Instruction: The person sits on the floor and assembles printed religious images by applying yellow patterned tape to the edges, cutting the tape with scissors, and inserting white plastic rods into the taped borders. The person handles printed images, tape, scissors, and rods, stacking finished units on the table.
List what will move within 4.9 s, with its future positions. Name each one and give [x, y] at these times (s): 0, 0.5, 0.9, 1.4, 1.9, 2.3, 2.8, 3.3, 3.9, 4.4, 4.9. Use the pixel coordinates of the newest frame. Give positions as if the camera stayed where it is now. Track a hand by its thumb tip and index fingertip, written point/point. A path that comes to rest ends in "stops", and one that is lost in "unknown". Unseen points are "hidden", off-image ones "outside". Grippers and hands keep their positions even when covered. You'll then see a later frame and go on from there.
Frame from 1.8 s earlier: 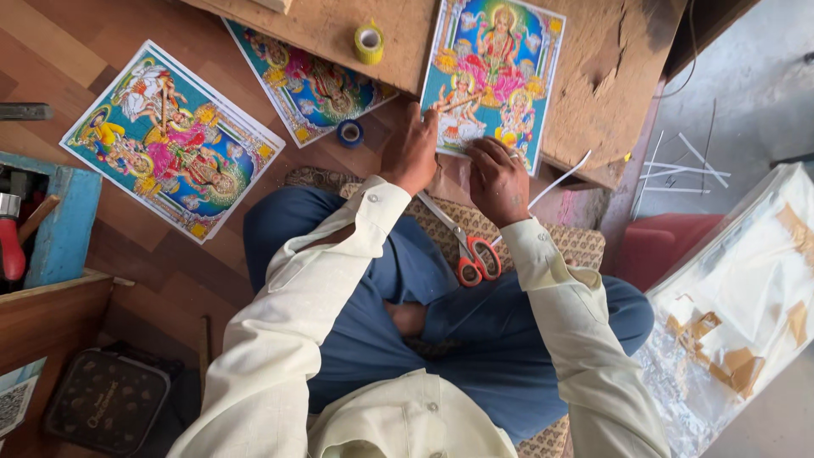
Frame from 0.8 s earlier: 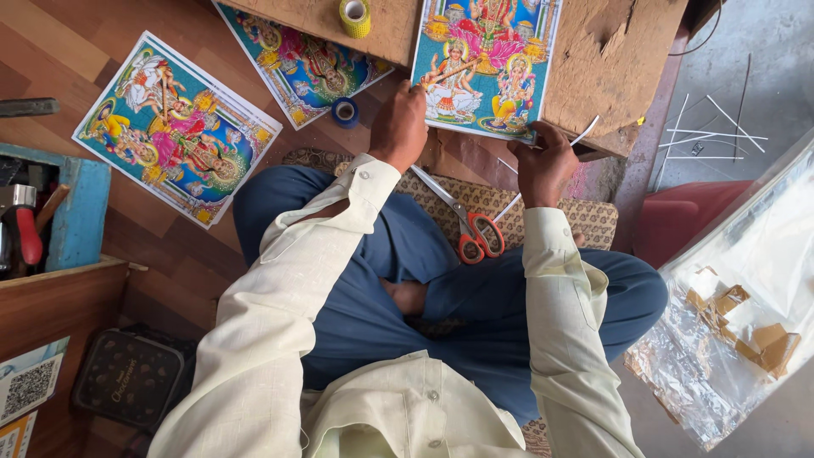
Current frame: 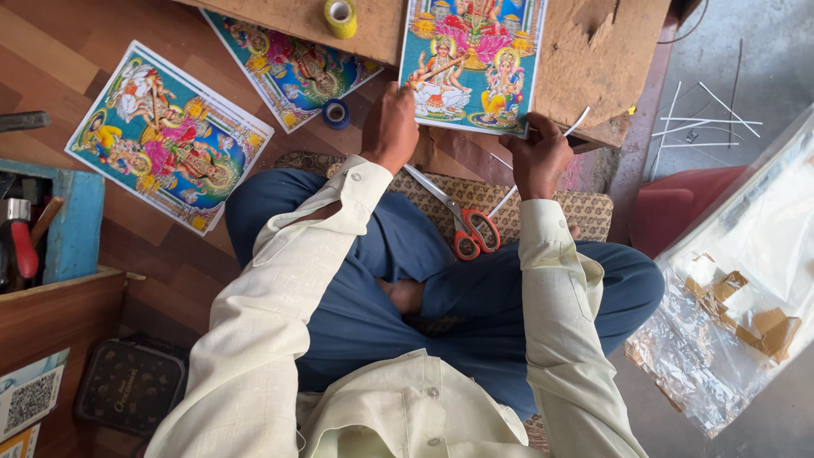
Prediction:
left hand: [412, 114]/[411, 98] [405, 114]/[405, 101] [402, 106]/[405, 102] [397, 101]/[402, 97] [399, 97]/[402, 94] [401, 100]/[404, 97] [403, 108]/[402, 101] [461, 70]/[479, 29] [465, 89]/[492, 28] [467, 90]/[493, 28] [496, 121]/[491, 30]
right hand: [503, 141]/[527, 118] [500, 140]/[524, 117] [498, 140]/[519, 120] [494, 137]/[517, 120] [494, 139]/[517, 119] [517, 131]/[522, 124] [517, 129]/[519, 124] [514, 128]/[515, 125] [515, 131]/[518, 127] [516, 134]/[526, 125] [516, 162]/[528, 114]

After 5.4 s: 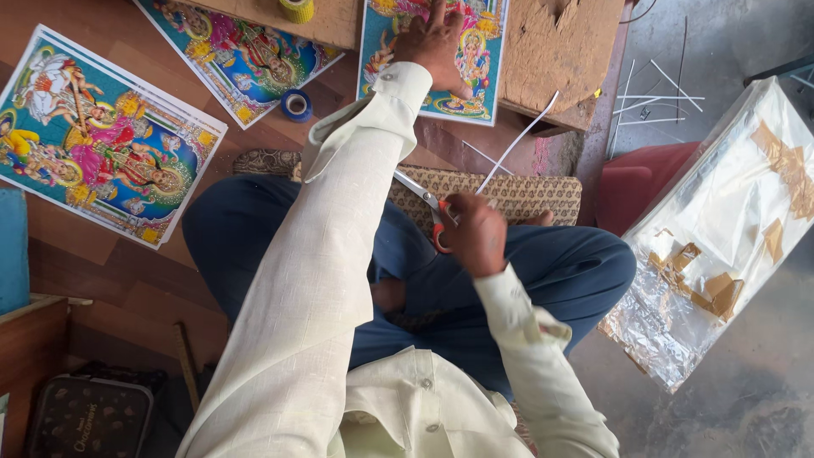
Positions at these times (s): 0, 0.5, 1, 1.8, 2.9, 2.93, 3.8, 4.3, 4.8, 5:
orange-handled scissors: [438, 207] [439, 209] [489, 204] [482, 187] [494, 167] [494, 167] [493, 156] [497, 141] stops
left hand: [464, 98]/[457, 14] [458, 86]/[462, 5] [451, 96]/[460, 12] [434, 102]/[451, 10] [442, 102]/[456, 6] [442, 102]/[456, 7] [448, 84]/[453, 10] stops
right hand: [448, 212]/[452, 199] [448, 231]/[449, 197] [477, 199]/[473, 199] [448, 200]/[478, 198] [486, 173]/[475, 183] [486, 174]/[475, 185] [488, 161]/[474, 167] [492, 147]/[478, 152] [489, 150]/[480, 162] [489, 142]/[478, 151]

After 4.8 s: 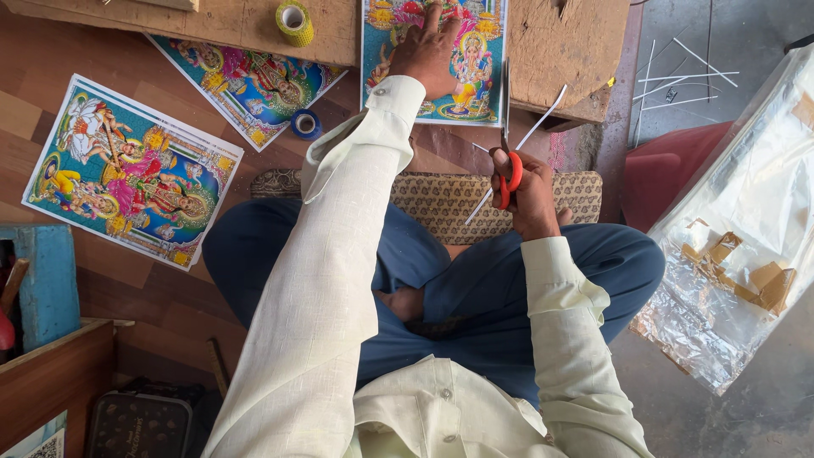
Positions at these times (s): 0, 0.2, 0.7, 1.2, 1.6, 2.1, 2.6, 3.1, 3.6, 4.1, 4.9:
orange-handled scissors: [505, 144] [504, 138] [507, 121] [505, 125] [508, 114] [508, 96] [506, 95] [509, 73] [507, 72] [508, 52] [510, 31]
right hand: [499, 151]/[492, 163] [499, 143]/[489, 152] [501, 128]/[492, 138] [498, 132]/[494, 147] [507, 117]/[493, 133] [504, 96]/[495, 113] [498, 100]/[503, 124] [509, 71]/[495, 92] [504, 76]/[496, 92] [511, 52]/[498, 76] [512, 32]/[499, 56]

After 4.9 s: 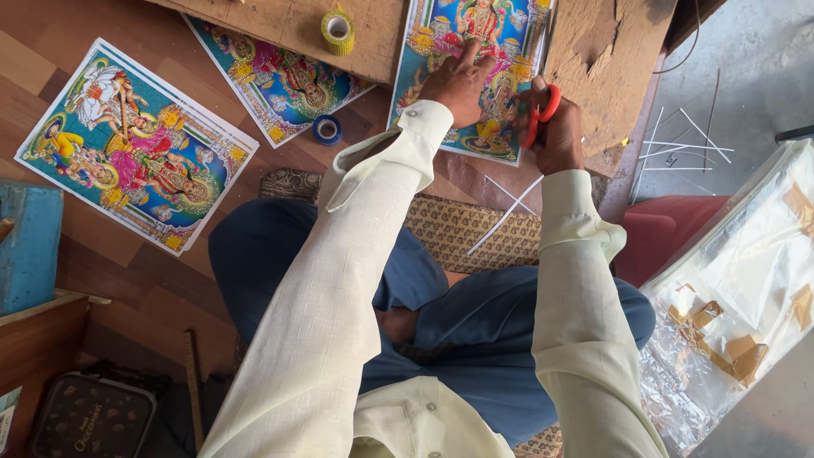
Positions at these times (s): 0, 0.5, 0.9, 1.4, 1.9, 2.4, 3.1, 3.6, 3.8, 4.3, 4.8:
orange-handled scissors: [541, 79] [543, 71] [543, 69] [546, 57] [607, 72] [604, 116] stops
left hand: [473, 112]/[489, 58] [471, 110]/[490, 58] [471, 111]/[491, 60] [476, 106]/[493, 58] [482, 111]/[490, 57] [473, 124]/[486, 55] [468, 122]/[482, 48] [469, 123]/[485, 44] [467, 120]/[485, 43] [438, 108]/[453, 55] [395, 111]/[395, 89]
right hand: [540, 79]/[523, 97] [543, 72]/[526, 91] [542, 69]/[529, 85] [549, 53]/[532, 76] [606, 67]/[594, 86] [585, 137]/[597, 125] [515, 143]/[514, 154] [566, 120]/[557, 125] [688, 122]/[671, 123] [494, 174]/[517, 138] [504, 158]/[515, 135]

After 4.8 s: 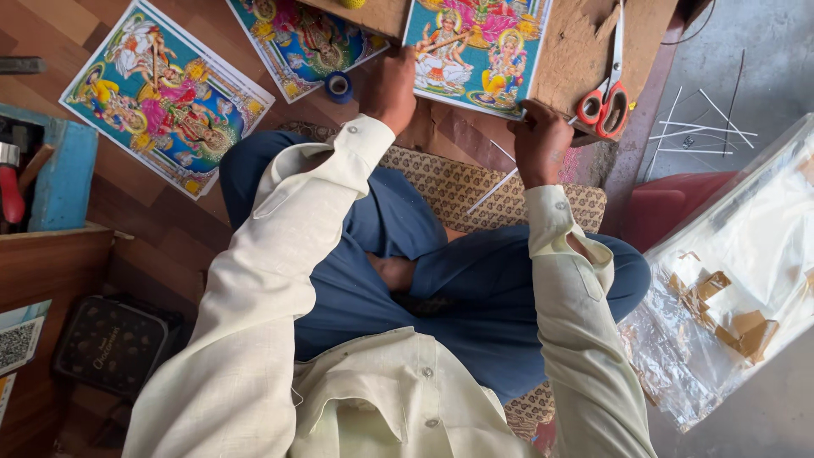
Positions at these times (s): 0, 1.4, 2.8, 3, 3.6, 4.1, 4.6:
yellow patterned tape roll: [352, 3] hidden [476, 136] [453, 144] [360, 101] [369, 98] [371, 95]
right hand: [512, 126]/[523, 102] [547, 140]/[553, 129] [477, 138]/[475, 137] [468, 154]/[464, 155] [522, 142]/[517, 149] [525, 137]/[519, 145] [528, 135]/[521, 144]

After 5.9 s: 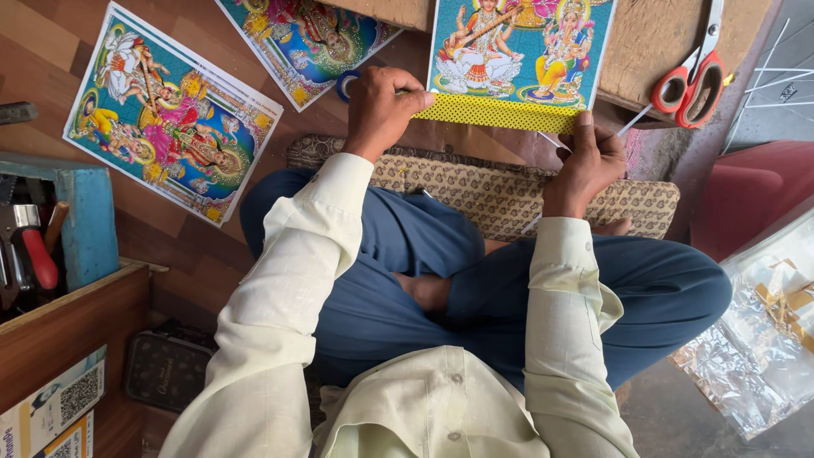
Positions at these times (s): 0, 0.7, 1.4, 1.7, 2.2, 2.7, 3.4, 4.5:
orange-handled scissors: [702, 60] [702, 60] [702, 60] [702, 60] [702, 60] [702, 60] [711, 47] [446, 186]
yellow patterned tape roll: [397, 99] [399, 109] [414, 105] [413, 106] [411, 103] [410, 104] [420, 104] [421, 106]
left hand: [432, 95]/[422, 95] [432, 94]/[428, 94] [442, 91]/[438, 91] [442, 91]/[440, 91] [440, 89]/[438, 87] [440, 90]/[436, 88] [449, 89]/[446, 88] [446, 84]/[445, 87]
right hand: [588, 114]/[581, 128] [596, 107]/[594, 102] [456, 136]/[462, 92] [543, 128]/[576, 92] [568, 99]/[599, 69] [574, 107]/[591, 69] [685, 77]/[707, 70] [451, 198]/[437, 192]

